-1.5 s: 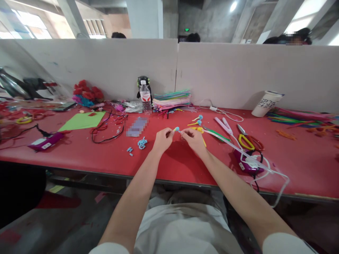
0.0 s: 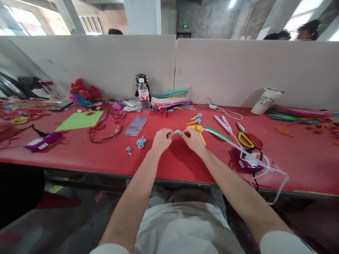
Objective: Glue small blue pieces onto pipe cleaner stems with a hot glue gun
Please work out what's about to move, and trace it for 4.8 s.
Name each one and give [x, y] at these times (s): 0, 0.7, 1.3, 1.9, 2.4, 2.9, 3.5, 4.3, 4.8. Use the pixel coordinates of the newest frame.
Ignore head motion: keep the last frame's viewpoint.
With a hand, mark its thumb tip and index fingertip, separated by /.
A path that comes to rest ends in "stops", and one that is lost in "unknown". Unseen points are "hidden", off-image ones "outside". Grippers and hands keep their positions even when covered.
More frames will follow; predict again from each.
right hand: [181, 132]/[183, 136] [179, 134]/[179, 131] [180, 135]/[179, 134] [180, 136]/[179, 135] [191, 159]/[203, 163] [193, 140]/[203, 141] [182, 134]/[182, 131] [180, 135]/[178, 132] [180, 135]/[178, 133]

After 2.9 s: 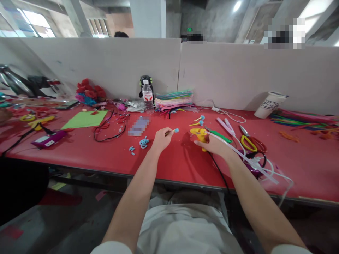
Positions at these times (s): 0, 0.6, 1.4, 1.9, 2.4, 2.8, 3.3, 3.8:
left hand: [174, 132]/[172, 137] [175, 132]/[175, 134] [177, 134]/[177, 137] [179, 135]/[177, 137] [178, 136]/[177, 138] [179, 137]/[177, 138] [179, 137]/[177, 140] [178, 136]/[177, 141]
right hand: [195, 142]/[205, 143] [185, 136]/[185, 132] [183, 136]/[181, 134] stops

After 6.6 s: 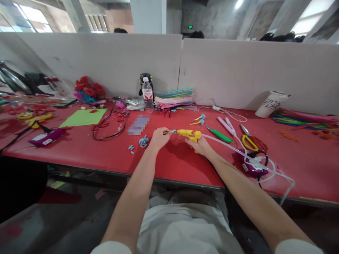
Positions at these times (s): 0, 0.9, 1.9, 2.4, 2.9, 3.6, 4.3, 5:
yellow pipe cleaner stem with blue flower head: [174, 132] [173, 128] [177, 123] [172, 119] [170, 118] [174, 126] stops
yellow hot glue gun: [191, 135] [199, 131] [203, 133] stops
left hand: [172, 132]/[170, 137] [171, 129]/[170, 134] [174, 124]/[175, 128] [168, 121]/[170, 125] [167, 120]/[169, 123] [172, 129]/[173, 133] [174, 129]/[173, 136] [175, 130]/[174, 137]
right hand: [186, 140]/[187, 142] [194, 135]/[194, 132] unknown

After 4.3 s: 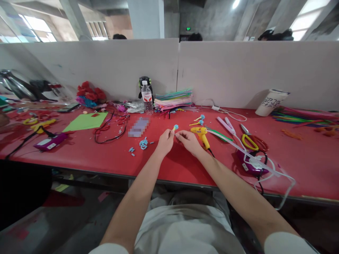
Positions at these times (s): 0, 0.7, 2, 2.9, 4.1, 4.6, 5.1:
yellow pipe cleaner stem with blue flower head: [175, 128] [176, 128] [177, 131] [177, 132] [179, 137] [179, 136] [177, 132]
left hand: [173, 131]/[173, 137] [175, 132]/[173, 139] [175, 134]/[174, 140] [175, 135]/[171, 140] [176, 138]/[172, 143] [176, 138]/[173, 143] [175, 134]/[172, 141]
right hand: [176, 135]/[177, 138] [177, 136]/[177, 139] [181, 131]/[181, 134] [181, 136]/[179, 130] [181, 136]/[179, 136] [180, 136]/[179, 136] [185, 132]/[186, 138]

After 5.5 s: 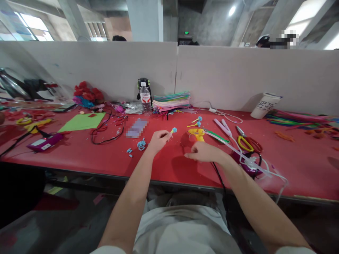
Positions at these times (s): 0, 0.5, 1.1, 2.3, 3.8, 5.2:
yellow pipe cleaner stem with blue flower head: [174, 131] [171, 131] [170, 133] [171, 133] [174, 133] [185, 123]
yellow hot glue gun: [198, 134] [197, 133] [188, 136] [188, 136] [197, 132] [199, 134]
left hand: [173, 134]/[172, 139] [172, 134]/[170, 138] [169, 136]/[168, 140] [171, 136]/[169, 141] [174, 136]/[173, 141] [184, 125]/[183, 133]
right hand: [187, 154]/[197, 157] [193, 139]/[197, 138] [183, 140]/[185, 143] [184, 140]/[187, 145] [192, 135]/[193, 133] unknown

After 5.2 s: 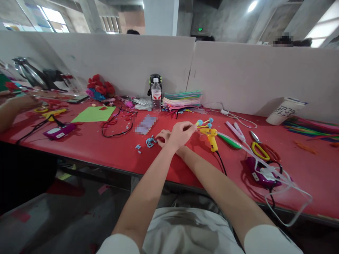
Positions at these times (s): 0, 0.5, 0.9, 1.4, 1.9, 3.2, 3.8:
yellow pipe cleaner stem with blue flower head: [199, 123] [200, 124] [190, 118] [184, 127] [187, 128] [188, 131] [188, 132]
small blue piece: hidden hidden hidden [185, 135] [187, 133] [191, 132] [191, 132]
left hand: [199, 125]/[195, 133] [199, 126]/[196, 134] [187, 122]/[188, 127] [183, 130]/[183, 135] [186, 131]/[183, 137] [187, 134]/[185, 139] [187, 135]/[184, 140]

